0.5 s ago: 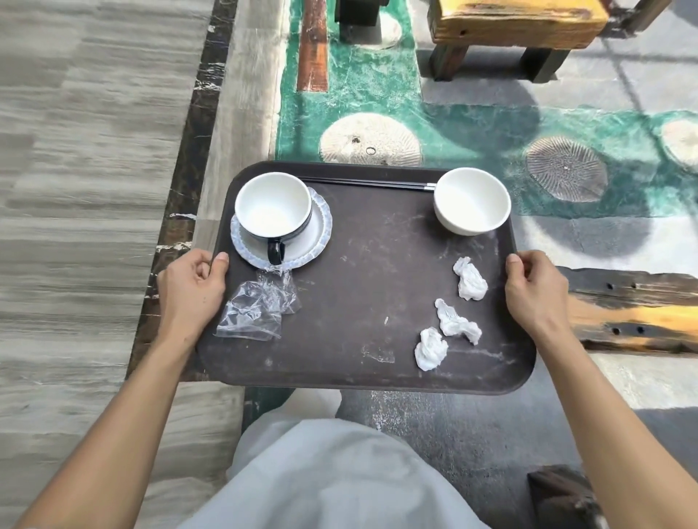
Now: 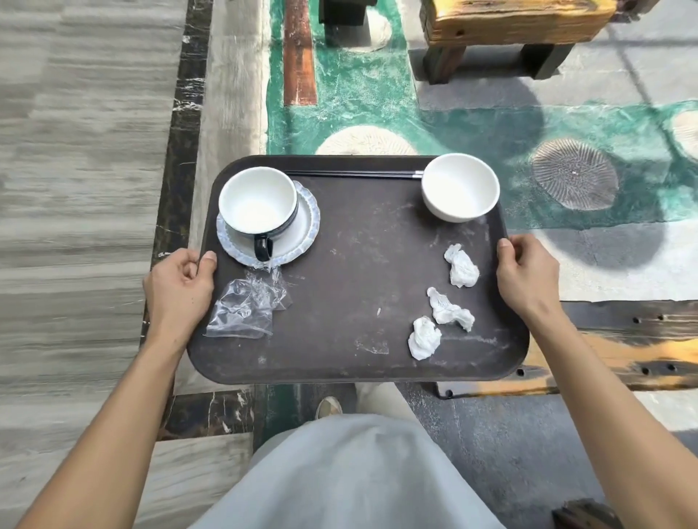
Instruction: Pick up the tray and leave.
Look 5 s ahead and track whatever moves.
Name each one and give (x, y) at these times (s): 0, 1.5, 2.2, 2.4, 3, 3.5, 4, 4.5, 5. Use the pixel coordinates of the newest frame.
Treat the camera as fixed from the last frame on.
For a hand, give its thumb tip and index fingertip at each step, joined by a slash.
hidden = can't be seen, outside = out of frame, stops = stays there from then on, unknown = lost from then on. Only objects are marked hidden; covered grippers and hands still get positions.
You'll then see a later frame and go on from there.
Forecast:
dark brown serving tray with dishes and trash: (359, 268) outside outside outside outside outside outside outside outside
left hand: (211, 252)/(207, 270) outside outside outside outside outside outside outside outside
right hand: (509, 239)/(505, 244) outside outside outside outside outside outside outside outside

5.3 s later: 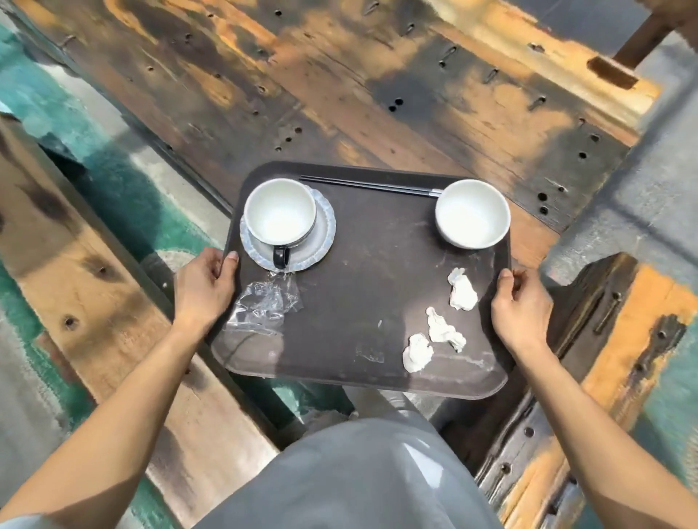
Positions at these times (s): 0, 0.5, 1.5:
dark brown serving tray with dishes and trash: (365, 280) (381, 226) (391, 220)
left hand: (231, 253)/(225, 273) (288, 179)/(273, 190) (325, 172)/(313, 175)
right hand: (509, 272)/(506, 277) (496, 261)/(491, 268) (474, 270)/(474, 277)

